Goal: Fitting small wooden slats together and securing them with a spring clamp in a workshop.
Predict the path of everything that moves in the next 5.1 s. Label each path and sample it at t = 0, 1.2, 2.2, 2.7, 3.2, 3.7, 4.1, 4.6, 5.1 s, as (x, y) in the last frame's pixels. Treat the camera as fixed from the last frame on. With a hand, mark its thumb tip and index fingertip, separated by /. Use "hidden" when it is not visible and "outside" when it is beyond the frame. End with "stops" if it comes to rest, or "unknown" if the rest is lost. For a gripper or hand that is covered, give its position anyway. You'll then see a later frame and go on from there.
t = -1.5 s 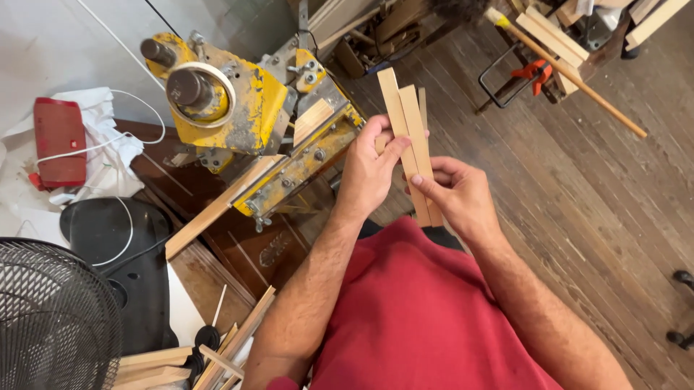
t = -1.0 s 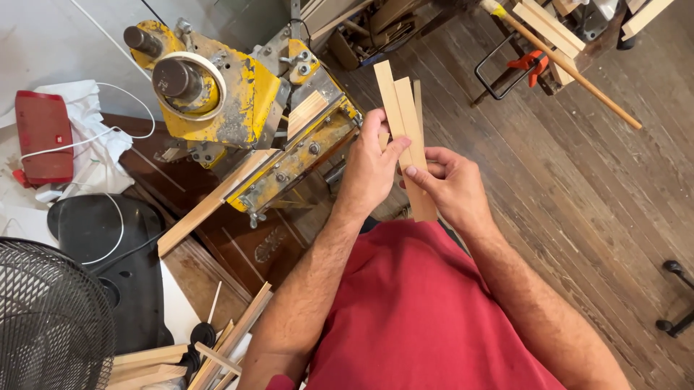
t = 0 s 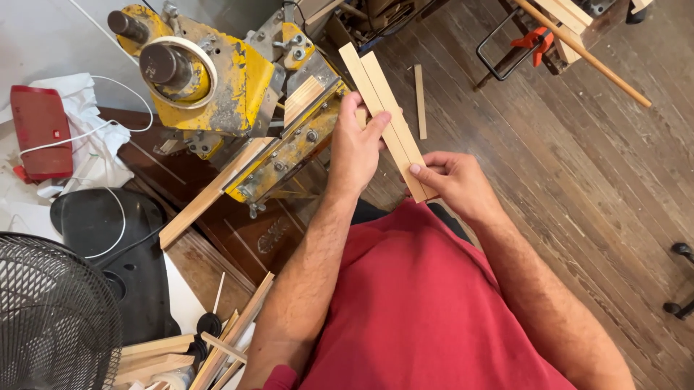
pair of light wooden slats: (389, 124) (388, 124) (382, 122) (445, 112) (443, 101) (440, 99) (422, 64) (391, 41) (383, 50)
orange spring clamp: (535, 42) (535, 42) (535, 42) (534, 37) (515, 72) (493, 88) (448, 101) (474, 110) (455, 119)
small wooden offcut: (361, 116) (360, 117) (352, 113) (413, 106) (411, 98) (410, 97) (388, 69) (364, 60) (362, 68)
left hand: (392, 112)/(373, 93) (391, 112)/(375, 92) (383, 108)/(370, 89) (438, 94)/(424, 86) (435, 83)/(412, 77) (433, 83)/(411, 74) (415, 49)/(389, 35) (384, 35)/(359, 26) (383, 47)/(355, 37)
right hand: (411, 170)/(408, 169) (407, 168)/(403, 165) (503, 128)/(512, 123) (530, 53)/(526, 57) (503, 92)/(512, 86) (474, 108)/(466, 104) (435, 122)/(439, 126) (468, 134)/(475, 129) (446, 140)/(457, 140)

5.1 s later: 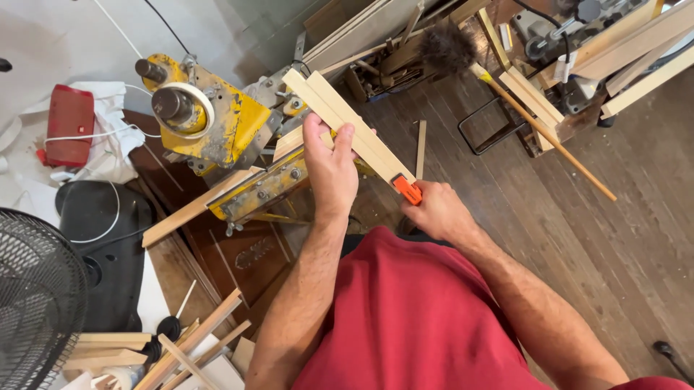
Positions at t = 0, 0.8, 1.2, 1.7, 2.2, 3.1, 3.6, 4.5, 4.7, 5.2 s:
pair of light wooden slats: (347, 128) (362, 139) (384, 142) (390, 142) (395, 154) (370, 138) (375, 150) (386, 176) (384, 172) (379, 185)
orange spring clamp: (408, 190) (414, 223) (419, 250) (422, 240) (444, 207) (415, 175) (420, 180) (422, 235) (421, 238) hidden
small wooden offcut: (327, 139) (335, 134) (353, 136) (360, 141) (347, 152) (361, 161) (368, 161) (384, 162) (381, 163) (369, 168)
left hand: (345, 126)/(327, 113) (357, 128)/(352, 117) (380, 134)/(379, 116) (391, 141)/(396, 112) (372, 150)/(379, 116) (383, 150)/(371, 122) (394, 164)/(379, 135) (395, 193)/(383, 156) (400, 196)/(388, 156) (403, 211)/(388, 162)
right hand: (403, 205)/(414, 206) (424, 185)/(407, 187) (416, 206)/(393, 203) (416, 216)/(406, 200) (423, 208)/(436, 173) (404, 193)/(404, 185) (382, 196)/(381, 194) (405, 166)/(401, 161) (402, 167)/(396, 163) (379, 181)/(384, 177)

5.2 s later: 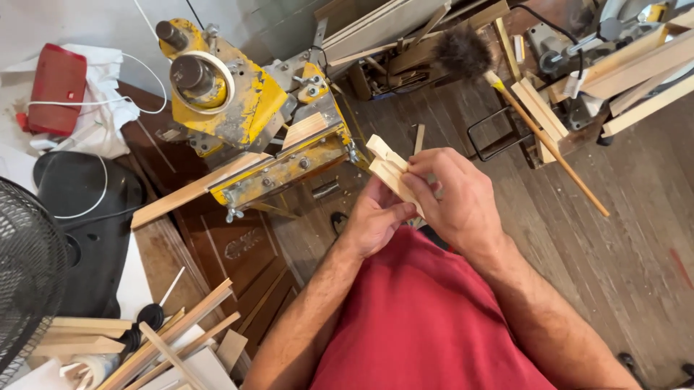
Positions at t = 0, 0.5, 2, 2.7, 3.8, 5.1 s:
pair of light wooden slats: (401, 180) (391, 181) (406, 260) (403, 254) (424, 250) (379, 252)
orange spring clamp: hidden hidden (505, 254) (509, 242) (530, 261) (442, 315)
left hand: (420, 209)/(407, 159) (410, 206)/(398, 166) (363, 277)/(371, 253) (352, 239)/(360, 226) (379, 250)/(378, 243) (358, 238)/(361, 248)
right hand: (406, 175)/(413, 172) (398, 189)/(403, 172) (412, 277)/(411, 251) (406, 270)/(402, 241) (419, 266)/(421, 238) (393, 268)/(389, 252)

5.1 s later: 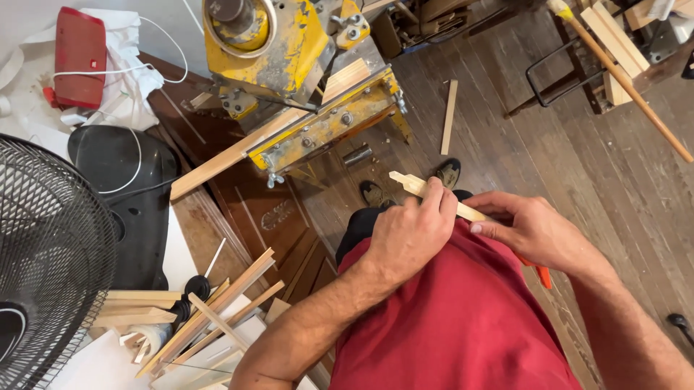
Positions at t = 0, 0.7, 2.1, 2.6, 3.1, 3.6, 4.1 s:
pair of light wooden slats: (455, 207) (413, 182) (381, 45) (374, 46) (378, 47) (374, 44) (371, 46)
orange spring clamp: (540, 272) (499, 241) outside outside outside outside outside
left hand: (433, 192)/(437, 204) (378, 176)/(387, 186) (392, 70)/(357, 42) (394, 77)/(362, 50) (393, 65)/(357, 49) (381, 58)/(353, 48) (384, 59)/(353, 48)
right hand: (471, 224)/(462, 209) (423, 202)/(425, 178) (393, 46)/(403, 40) (366, 47)/(379, 46) (383, 46)/(396, 39) (386, 55)/(375, 44) (380, 50)/(379, 47)

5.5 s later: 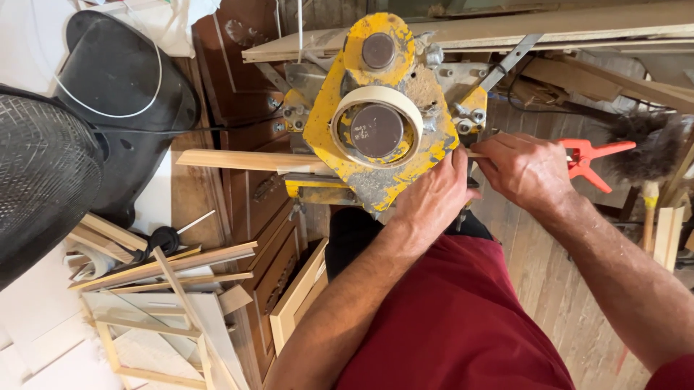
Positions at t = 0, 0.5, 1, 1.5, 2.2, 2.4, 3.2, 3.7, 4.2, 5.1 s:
left hand: (476, 196)/(459, 143) (472, 198)/(454, 146) (477, 185)/(458, 143) (480, 187)/(458, 140) (476, 178)/(457, 139) (476, 184)/(457, 144) (477, 187)/(457, 143) (475, 192)/(456, 146) (480, 197)/(458, 152) (472, 184)/(457, 150)
right hand: (484, 149)/(478, 150) (479, 149)/(476, 150) (474, 159)/(480, 153) (476, 160)/(481, 153) (476, 158)/(481, 152) (475, 156)/(481, 151) (475, 163)/(483, 151) stops

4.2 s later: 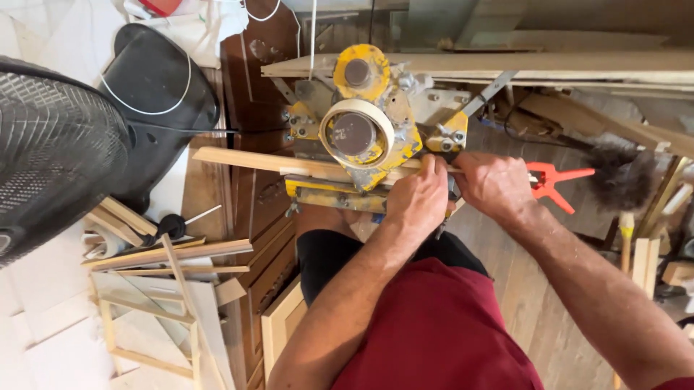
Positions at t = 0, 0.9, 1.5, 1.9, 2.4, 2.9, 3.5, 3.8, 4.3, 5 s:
orange spring clamp: (550, 182) (545, 175) (544, 174) (545, 173) (545, 173) (544, 174) (545, 174) (546, 175) (541, 171) (563, 171)
left hand: (454, 206)/(436, 165) (449, 195)/(437, 164) (449, 193)/(437, 161) (453, 194)/(437, 161) (453, 196)/(436, 163) (451, 197)/(436, 165) (454, 200)/(436, 163) (453, 201)/(435, 165) (449, 188)/(429, 154) (453, 207)/(434, 164)
right hand: (456, 176)/(467, 172) (457, 175)/(461, 167) (459, 173)/(465, 168) (461, 174)/(467, 169) (462, 161)/(462, 165) (463, 165)/(463, 168) (461, 164)/(465, 169) (463, 166)/(467, 171) (457, 172)/(464, 169) (448, 171)/(464, 174)

